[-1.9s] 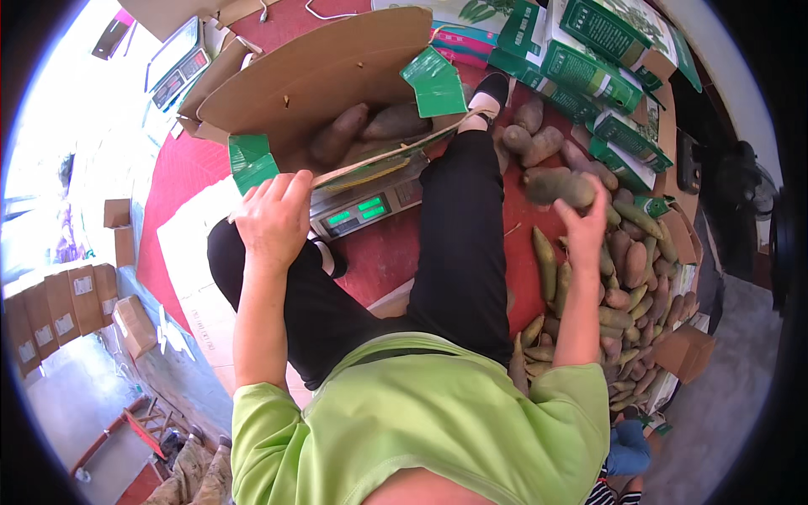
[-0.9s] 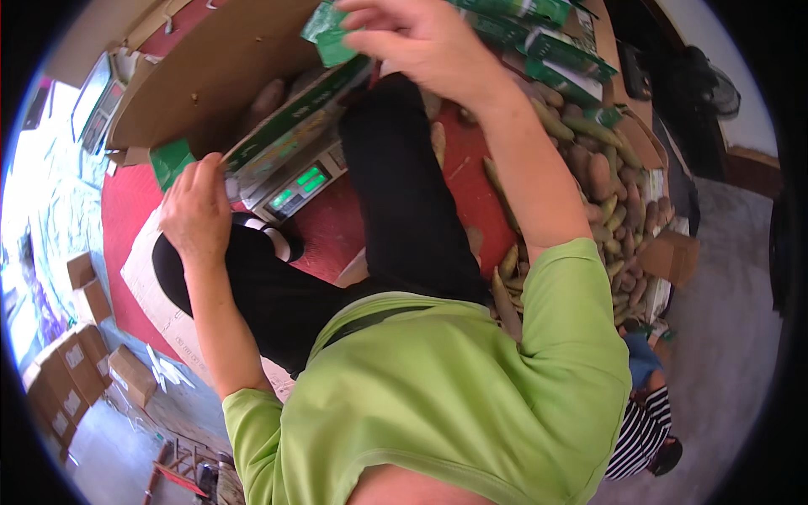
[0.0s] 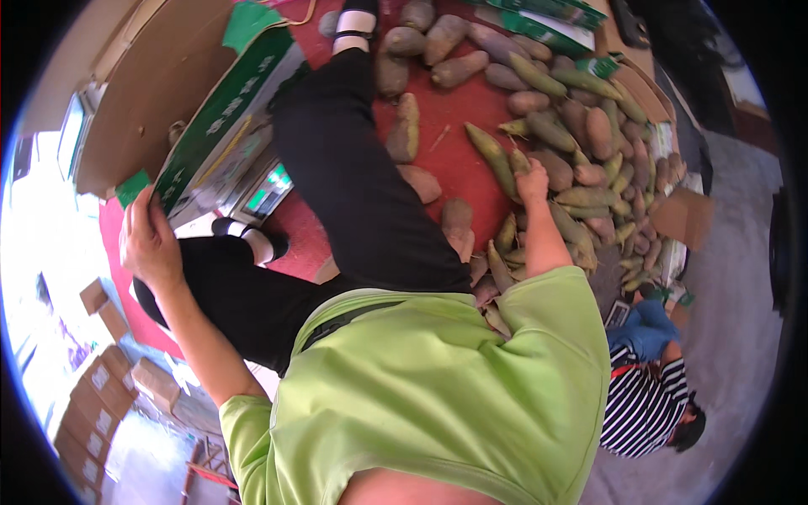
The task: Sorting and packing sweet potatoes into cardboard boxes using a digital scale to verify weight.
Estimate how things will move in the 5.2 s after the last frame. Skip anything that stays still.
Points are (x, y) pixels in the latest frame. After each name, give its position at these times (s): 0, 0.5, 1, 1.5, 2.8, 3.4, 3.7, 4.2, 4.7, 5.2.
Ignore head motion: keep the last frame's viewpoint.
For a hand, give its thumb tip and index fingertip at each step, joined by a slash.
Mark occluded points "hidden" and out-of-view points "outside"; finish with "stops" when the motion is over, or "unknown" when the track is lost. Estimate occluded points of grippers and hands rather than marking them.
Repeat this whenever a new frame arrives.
green sweet potato: (519, 164) (514, 167) (526, 187) (478, 51) hidden hidden hidden (195, 133) stops
long green sweet potato: hidden hidden hidden hidden (542, 254) (542, 254) (542, 254) (516, 201) (430, 10) (79, 209)
right hand: (517, 173)/(531, 158) (506, 165)/(509, 150) (521, 153)/(521, 166) (559, 32)/(544, 61) (469, 193)/(471, 188) (564, 237)/(586, 239) (559, 240)/(582, 242) (510, 203)/(525, 185) (512, 13)/outside (216, 2)/outside

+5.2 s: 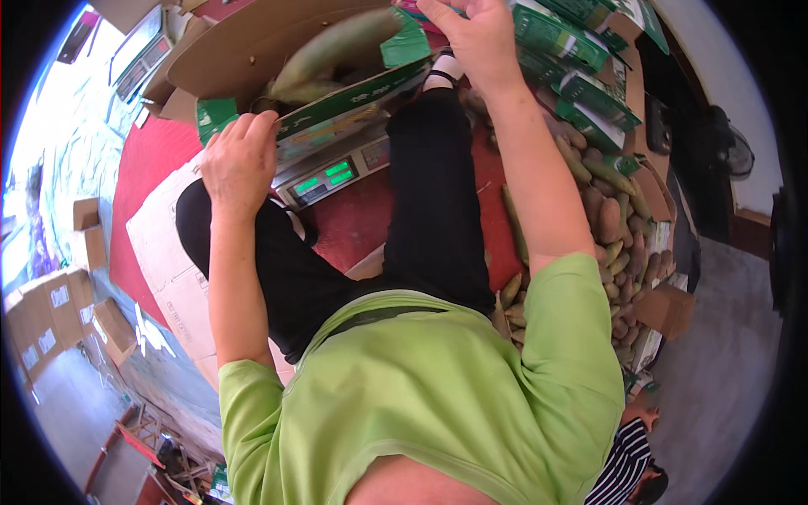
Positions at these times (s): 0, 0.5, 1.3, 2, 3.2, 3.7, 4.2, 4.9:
long tapered brownish-green sweet potato: (499, 329) (499, 329) (499, 329) (491, 323) (588, 9) (299, 77) stops
left hand: (275, 125)/(273, 118) (267, 125)/(267, 117) (235, 118)/(235, 114) (253, 118)/(247, 118) (249, 121)/(239, 123) (239, 119)/(234, 119) (221, 121)/(220, 120) (224, 119)/(223, 119)
right hand: (422, 2)/outside (484, 233)/(488, 225) (499, 311)/(510, 303) (485, 314)/(498, 306) outside (488, 78)/(491, 65) (493, 285)/(495, 283) (503, 313)/(513, 304)

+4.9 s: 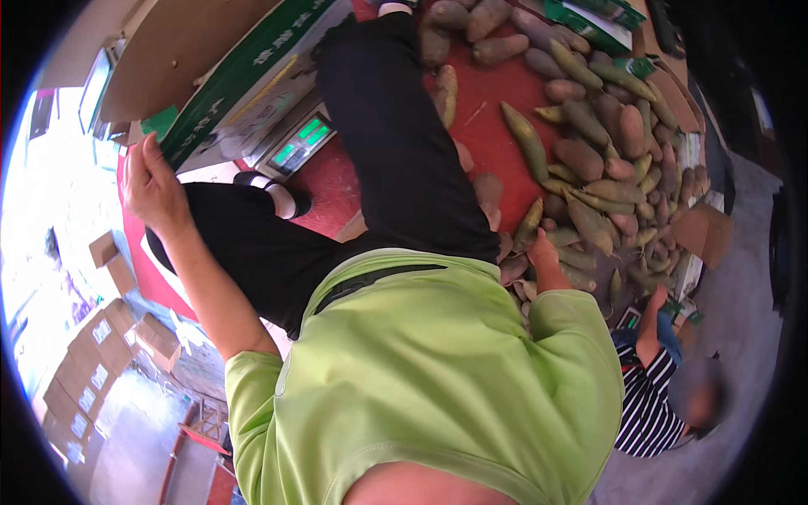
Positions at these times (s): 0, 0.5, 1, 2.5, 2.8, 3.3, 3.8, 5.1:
cardboard gift box with green taped flaps: (221, 69) (221, 69) (221, 69) (186, 96) (149, 211) (236, 331) (277, 342) hidden
left hand: (149, 138)/(152, 137) (148, 135)/(150, 134) (100, 183)/(103, 169) (142, 182)/(154, 173) (139, 285)/(146, 267) (218, 387)/(226, 372) (255, 388)/(261, 378) (171, 136)/(172, 123)
right hand: (530, 245)/(540, 234) (541, 235)/(540, 229) (506, 104)/(506, 92) outside (150, 124)/(156, 106) (234, 316)/(229, 285) (263, 301)/(262, 294) outside

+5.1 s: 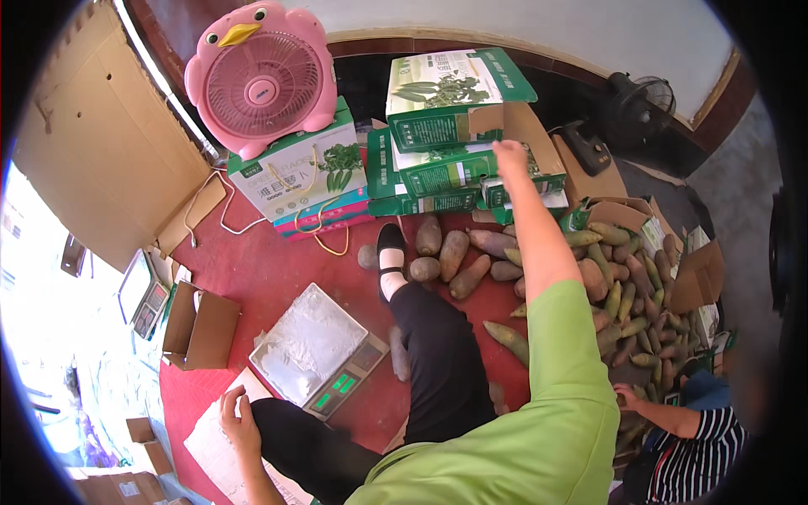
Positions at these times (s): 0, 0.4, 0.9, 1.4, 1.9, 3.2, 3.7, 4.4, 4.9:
green and white cardboard gift box: (452, 96) (443, 102) (444, 116) (399, 219) (275, 312) (275, 348) stops
reddish-brown sweet potato: hidden hidden hidden hidden hidden hidden (491, 399) (487, 400) (484, 350)
left hand: (243, 400)/(242, 390) (240, 402)/(241, 397) (239, 407)/(239, 402) (235, 423)/(233, 416) (227, 438)/(223, 429) (247, 395)/(247, 387) (242, 396)/(243, 386) (244, 404)/(245, 389) (242, 406)/(244, 386)
right hand: (492, 144)/(500, 142) (478, 108)/(495, 109) (468, 134)/(465, 133) (475, 188)/(461, 180) (297, 358)/(295, 345) (390, 268)/(384, 260) (490, 371)/(490, 367) (475, 401)/(495, 379) (482, 345)/(500, 318)

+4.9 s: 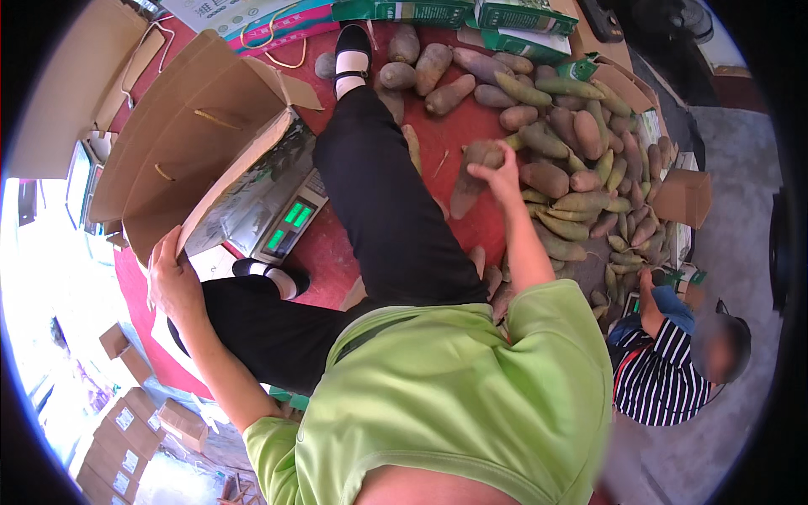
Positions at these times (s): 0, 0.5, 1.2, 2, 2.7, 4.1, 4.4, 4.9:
reddish-brown sweet potato: (473, 175) (171, 83) (238, 206) (211, 199) stops
plump brown sweet potato: (477, 261) (477, 261) (477, 261) (477, 261) (470, 269) (257, 103) (241, 142) (241, 142)
left hand: (176, 256)/(176, 228) (188, 253)/(189, 231) (210, 265)/(209, 252) (190, 252)/(188, 229) (184, 250)/(182, 229) (193, 246)/(193, 226) stops
right hand: (471, 168)/(493, 143) (203, 4)/outside (256, 201)/(225, 207) (428, 101)/(424, 89) (464, 265)/(482, 247) (255, 86)/(239, 53) (380, 79)/(380, 64) (477, 287)/(485, 268)

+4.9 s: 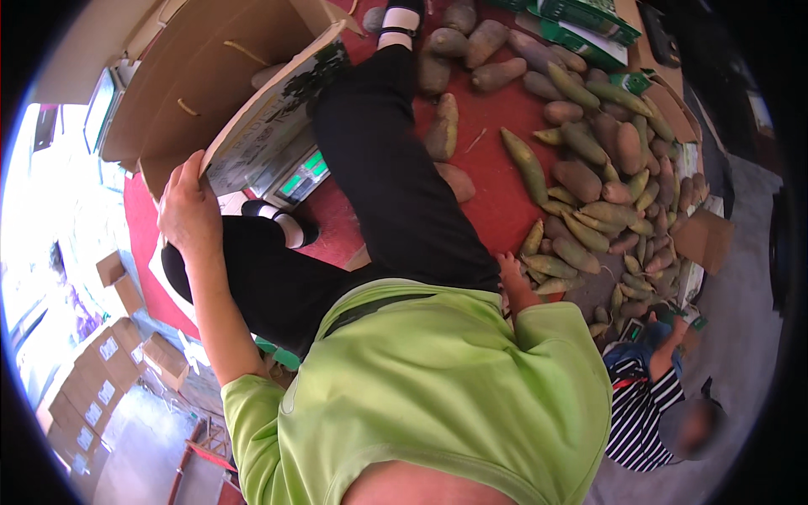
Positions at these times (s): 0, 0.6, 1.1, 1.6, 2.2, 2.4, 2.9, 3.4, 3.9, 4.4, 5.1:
brown sweet potato: (504, 290) (514, 275) (512, 213) outside (250, 98) hidden hidden hidden hidden hidden hidden
long pointed green sweet potato: (525, 165) (525, 165) (525, 165) (525, 165) (525, 165) (525, 165) (521, 155) (504, 171) (498, 174) outside hidden
right hand: (486, 273)/(498, 255) (493, 272)/(497, 256) (506, 217)/(521, 196) outside (379, 36)/(380, 13) (492, 95)/(500, 85) (523, 183)/(546, 164) (512, 190)/(537, 164) (492, 186)/(507, 171) (431, 3)/outside (233, 85)/(226, 65)

